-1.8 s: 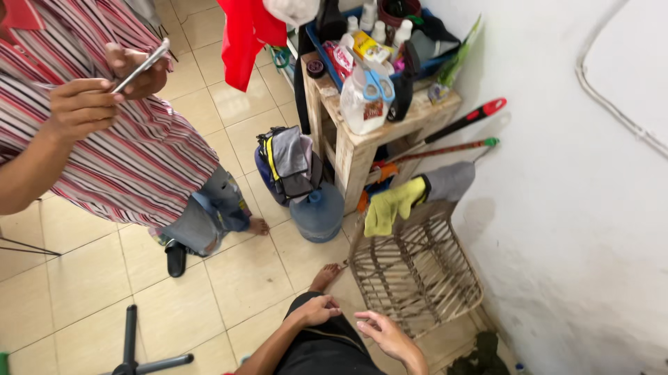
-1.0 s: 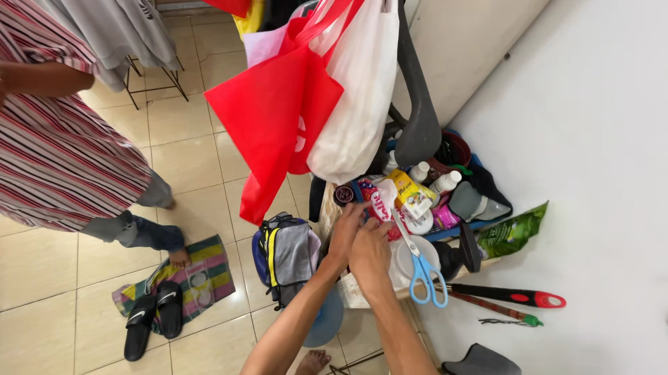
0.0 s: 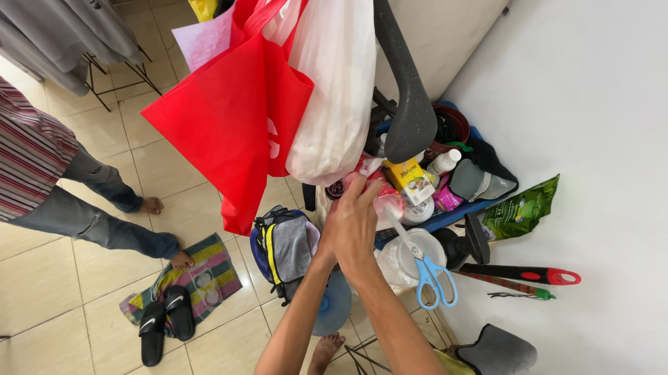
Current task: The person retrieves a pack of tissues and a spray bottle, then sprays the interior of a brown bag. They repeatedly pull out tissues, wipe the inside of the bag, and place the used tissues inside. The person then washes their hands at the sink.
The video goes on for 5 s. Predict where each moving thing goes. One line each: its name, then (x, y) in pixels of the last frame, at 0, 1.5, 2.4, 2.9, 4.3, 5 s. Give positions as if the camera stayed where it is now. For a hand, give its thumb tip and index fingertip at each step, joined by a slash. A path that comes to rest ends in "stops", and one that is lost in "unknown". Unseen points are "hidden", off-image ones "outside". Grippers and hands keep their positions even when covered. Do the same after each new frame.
red and pink Jolly tissue pack: (371, 190) (373, 350) outside outside outside outside
black spray bottle: (460, 245) (459, 239) outside outside outside outside
left hand: (339, 196)/(342, 190) (351, 359)/(359, 329) outside/(428, 361) outside outside outside
right hand: (348, 195)/(356, 189) (434, 265)/(461, 237) outside outside outside outside

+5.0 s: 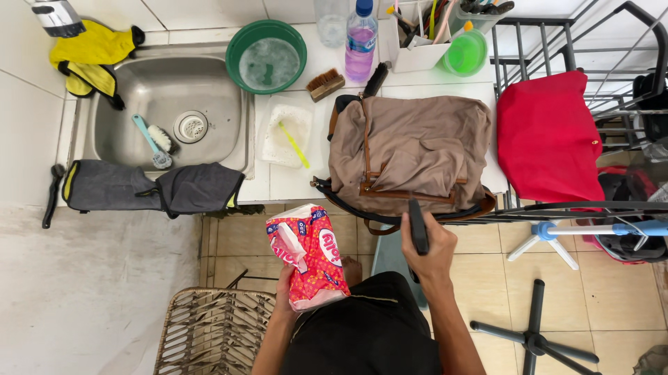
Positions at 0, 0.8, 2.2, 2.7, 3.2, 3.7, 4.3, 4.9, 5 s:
red and pink Jolly tissue pack: (308, 257) (316, 256) (305, 280) (310, 284) (295, 259) (282, 256) (284, 256) (269, 265) (269, 265)
black spray bottle: (417, 231) (452, 230) (457, 60) (448, 62) stops
brown and black bag: (410, 156) (410, 156) (410, 156) (410, 156) (406, 154) (403, 162) stops
left hand: (296, 267)/(307, 260) (304, 264)/(315, 257) (298, 292)/(307, 282) (303, 296)/(304, 288) (285, 271)/(290, 257) (270, 268)/(279, 261) (271, 266)/(280, 256) (256, 278)/(270, 270) (257, 278)/(270, 274)
right hand: (406, 221)/(415, 242) (443, 215)/(449, 238) (434, 66)/(439, 51) (456, 62)/(477, 28) (401, 132)/(410, 120) (420, 246)/(423, 259) (458, 206)/(459, 218) (411, 137)/(421, 104) (429, 170)/(438, 156)

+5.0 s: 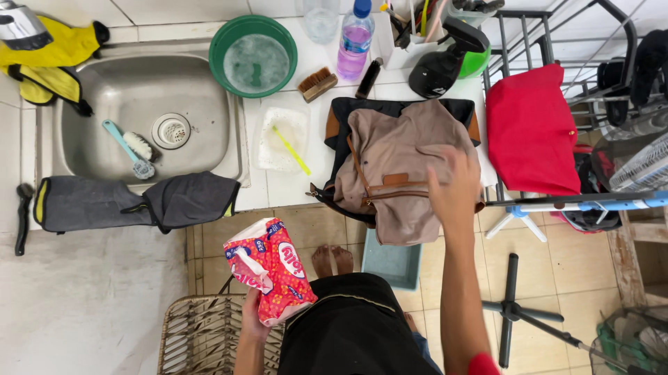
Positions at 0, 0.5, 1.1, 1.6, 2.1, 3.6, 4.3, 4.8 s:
red and pink Jolly tissue pack: (271, 271) (286, 246) (366, 228) (360, 227) (302, 258) (327, 69) stops
white tissue sheet: hidden hidden hidden (387, 216) (389, 216) (451, 211) (458, 223) (461, 211)
left hand: (261, 287)/(272, 279) (274, 257)/(285, 244) (357, 236)/(360, 225) (352, 234)/(353, 228) (297, 273)/(298, 258) (322, 75)/(288, 62) (345, 143)/(358, 126) (450, 155)/(446, 130)
right hand: (432, 173)/(440, 159) (421, 235)/(423, 239) (409, 231)/(406, 224) (400, 227)/(398, 233) (447, 225)/(442, 223) (472, 217)/(464, 217) (479, 223)/(482, 230) (472, 218)/(473, 223)

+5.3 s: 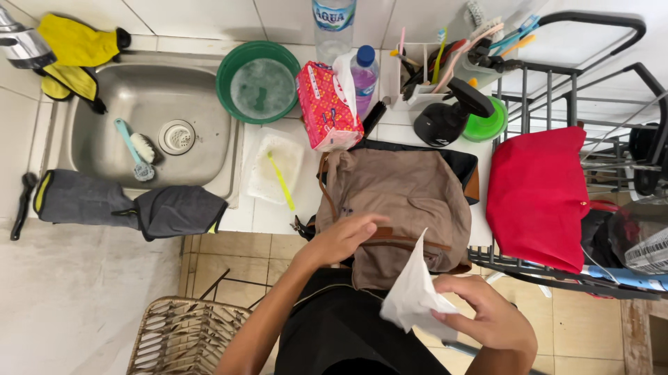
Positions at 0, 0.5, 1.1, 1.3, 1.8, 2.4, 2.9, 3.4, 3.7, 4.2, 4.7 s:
white tissue sheet: (417, 294) (422, 251) (386, 276) (385, 298) (368, 215) (363, 194) (363, 193) (362, 196) (361, 195) (357, 200) (354, 204)
left hand: (376, 232)/(391, 227) (335, 194)/(325, 165) (364, 223)/(364, 214) (314, 255)/(383, 265) (336, 210)/(334, 202) (336, 202)/(321, 181) (336, 207)/(334, 188) (334, 225)/(332, 196) (364, 233)/(360, 213) (359, 227)/(356, 209) (319, 185)/(328, 166)
right hand: (432, 318)/(426, 306) (442, 267)/(442, 269) (416, 318)/(402, 315) (410, 318)/(401, 316) (407, 217)/(410, 200) (396, 192)/(406, 169) (399, 197)/(395, 186) (401, 204)/(396, 195) (374, 213)/(377, 200) (366, 216)/(368, 202) (364, 187)/(363, 174)

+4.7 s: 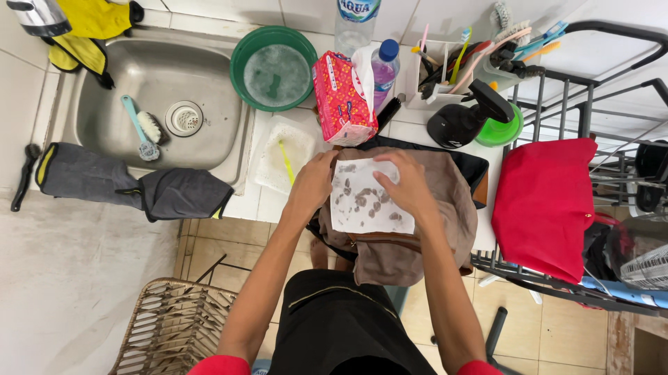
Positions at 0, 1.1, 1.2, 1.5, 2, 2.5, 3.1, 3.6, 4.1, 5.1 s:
white tissue sheet: hidden hidden hidden hidden (362, 79) (399, 86) (412, 210) (421, 243) (423, 203) (416, 205)
left hand: (328, 175)/(339, 156) (334, 153)/(333, 155) (328, 152)/(331, 154) (352, 166)/(351, 169) (354, 186)/(358, 174) (354, 138)/(347, 116) (390, 223)/(393, 210) (391, 241)/(395, 208) (389, 208)/(387, 183) (411, 230)/(403, 193)
right hand: (374, 180)/(374, 167) (366, 181)/(366, 174) (363, 187)/(358, 185) (386, 158)/(377, 155) (356, 105)/(369, 102) (426, 106)/(429, 98) (438, 244)/(437, 225) (450, 251)/(461, 234) (448, 216)/(468, 193) (415, 221)/(421, 199)

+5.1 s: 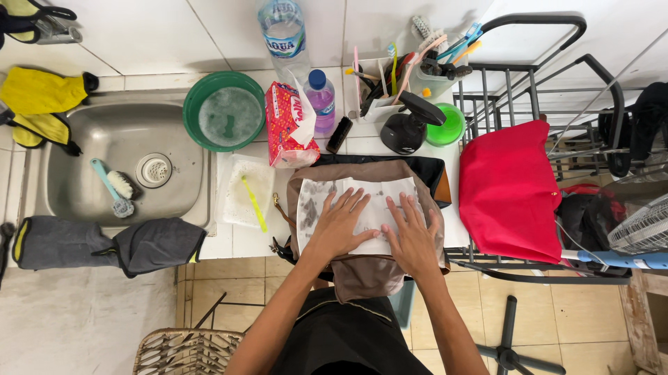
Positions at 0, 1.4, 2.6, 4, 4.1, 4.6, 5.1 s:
white tissue sheet: (384, 214) (375, 224) stops
white tissue sheet: hidden (341, 124) outside (388, 294) (381, 272) (361, 240) (362, 240)
left hand: (381, 238)/(369, 203) (352, 304)/(371, 303) (345, 312)/(348, 314) (359, 282)/(359, 267) (351, 261)/(349, 248) (334, 218)/(332, 212) (340, 220)/(340, 204)
right hand: (384, 230)/(388, 207) (387, 142)/(403, 137) outside (408, 270)/(405, 262) (396, 247)/(396, 239) (379, 219)/(379, 213) (381, 210)/(381, 206)

